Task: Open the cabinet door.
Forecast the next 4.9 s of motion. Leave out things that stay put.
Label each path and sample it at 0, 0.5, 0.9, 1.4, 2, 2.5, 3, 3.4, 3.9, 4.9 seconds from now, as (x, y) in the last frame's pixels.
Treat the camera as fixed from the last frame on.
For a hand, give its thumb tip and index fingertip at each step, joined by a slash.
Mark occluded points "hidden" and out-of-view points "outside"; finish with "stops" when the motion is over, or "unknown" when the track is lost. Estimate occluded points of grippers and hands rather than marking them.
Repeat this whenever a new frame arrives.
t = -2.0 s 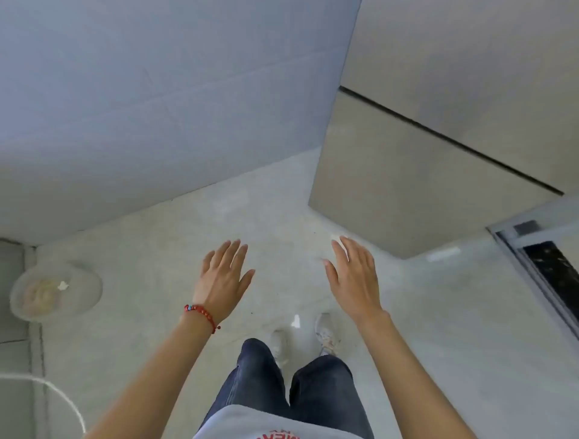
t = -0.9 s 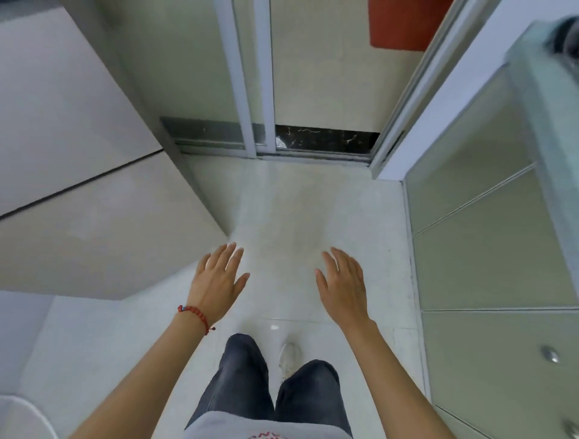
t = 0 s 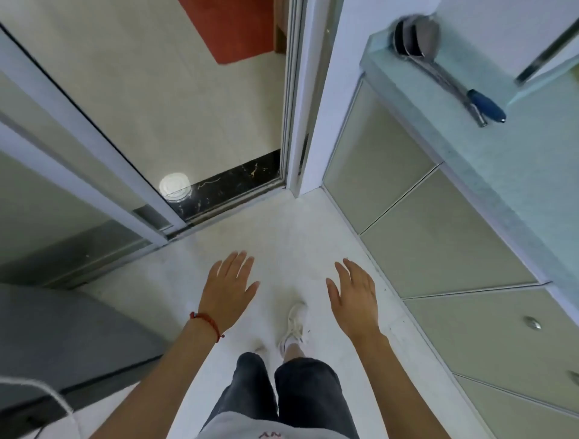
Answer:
narrower gray-green cabinet door: (375, 156) (375, 156) (375, 156) (375, 156) (379, 160) (377, 159) (356, 143) (344, 143) (334, 144) (324, 140)
wider gray-green cabinet door: (443, 243) (443, 243) (443, 243) (443, 243) (449, 251) (449, 253) (446, 271) (434, 276) (431, 292) (433, 326)
left hand: (257, 271)/(245, 273) (330, 185)/(314, 191) (375, 168)/(361, 173) (406, 165)/(405, 160) (434, 154)/(442, 148) (423, 160)/(424, 156) (385, 165)/(383, 164) (360, 162)/(357, 160) (332, 154)/(330, 154) (302, 138)/(298, 141)
right hand: (333, 268)/(335, 275) (391, 198)/(386, 214) (409, 195)/(411, 203) (441, 186)/(443, 185) (446, 175)/(455, 167) (432, 180)/(439, 178) (415, 204)/(412, 210) (407, 223)/(405, 231) (403, 267)/(403, 272) (439, 342)/(445, 349)

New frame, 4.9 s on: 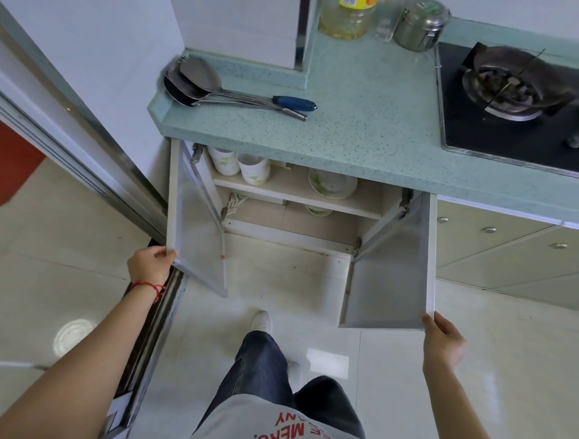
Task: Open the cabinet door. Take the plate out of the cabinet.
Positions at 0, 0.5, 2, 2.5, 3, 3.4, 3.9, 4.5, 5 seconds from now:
narrower gray-green cabinet door: (194, 217) (243, 222) stops
wider gray-green cabinet door: (395, 272) (359, 235) stops
left hand: (175, 252)/(174, 255) (230, 266)/(221, 249) (292, 210)/(289, 203) (301, 201)/(298, 191) (309, 197)/(307, 184) (312, 185)/(314, 180) (312, 187)/(317, 182) (311, 192)/(312, 186) (309, 188)/(312, 181)
right hand: (425, 314)/(431, 311) (372, 301)/(380, 287) (330, 220)/(338, 213) (326, 209)/(334, 201) (332, 200)/(338, 195) (343, 196)/(344, 193) (344, 196)/(344, 197) (343, 201)/(344, 199) (348, 197)/(348, 197)

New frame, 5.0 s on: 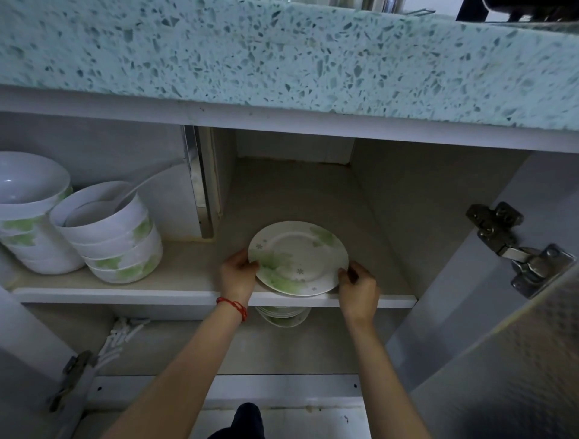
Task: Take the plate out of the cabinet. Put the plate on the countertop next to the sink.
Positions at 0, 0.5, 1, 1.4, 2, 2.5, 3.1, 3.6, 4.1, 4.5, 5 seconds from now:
white plate with green floral pattern: (299, 258) (300, 258) (299, 275) (304, 276) (309, 305) (318, 335) hidden hidden hidden hidden hidden
left hand: (255, 267)/(260, 251) (259, 272)/(251, 250) (253, 301)/(241, 272) (256, 304)/(247, 274) (254, 317)/(250, 302) (232, 352)/(235, 322) unknown
right hand: (339, 270)/(339, 270) (340, 274)/(348, 260) (344, 299)/(353, 282) (349, 300)/(357, 283) (365, 327)/(369, 304) (399, 375)/(405, 343) unknown

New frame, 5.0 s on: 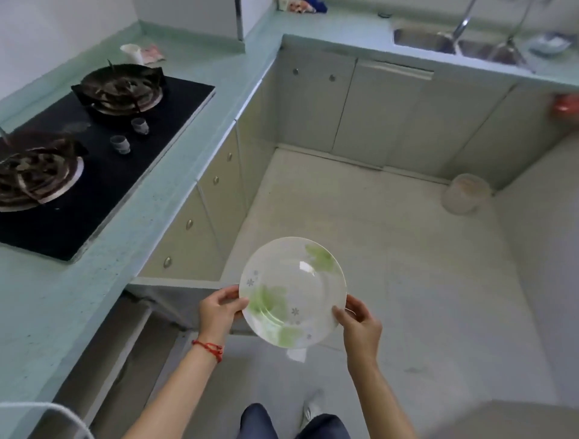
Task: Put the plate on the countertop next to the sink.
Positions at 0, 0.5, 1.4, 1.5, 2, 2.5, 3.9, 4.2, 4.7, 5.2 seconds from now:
white plate with green floral pattern: (292, 292) (371, 274) (387, 157) (388, 147) (395, 102) (391, 66) (361, 26) (356, 27) (352, 30) (350, 28)
left hand: (248, 301)/(244, 286) (327, 275)/(329, 264) (358, 156)/(356, 150) (359, 147)/(356, 142) (371, 104)/(368, 100) (370, 69)/(368, 65) (346, 26)/(344, 25) (341, 27)/(339, 26) (337, 31)/(335, 31) (336, 28)/(333, 28)
right hand: (334, 310)/(339, 295) (410, 294)/(420, 282) (415, 168)/(422, 160) (415, 158)/(423, 149) (419, 109)/(423, 104) (412, 71)/(416, 64) (376, 30)/(379, 27) (371, 31)/(373, 27) (367, 32)/(368, 30) (365, 31)/(366, 31)

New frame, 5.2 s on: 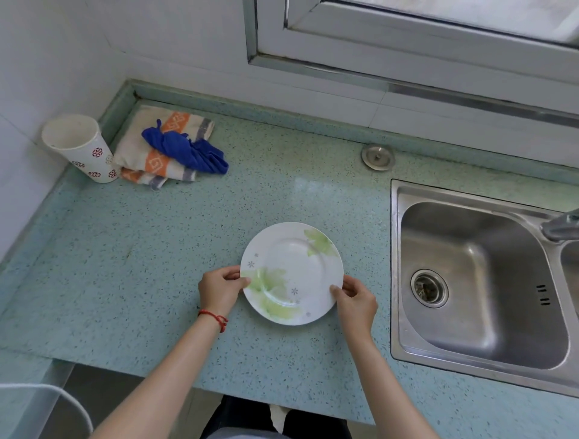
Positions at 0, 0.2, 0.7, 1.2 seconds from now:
white plate with green floral pattern: (292, 272) (290, 262) (288, 253) (288, 254)
left hand: (248, 280)/(243, 269) (248, 269)/(241, 257) (247, 261)/(240, 248) (243, 265)/(238, 253)
right hand: (333, 287)/(337, 276) (330, 275)/(334, 264) (329, 264)/(333, 255) (335, 272)/(342, 262)

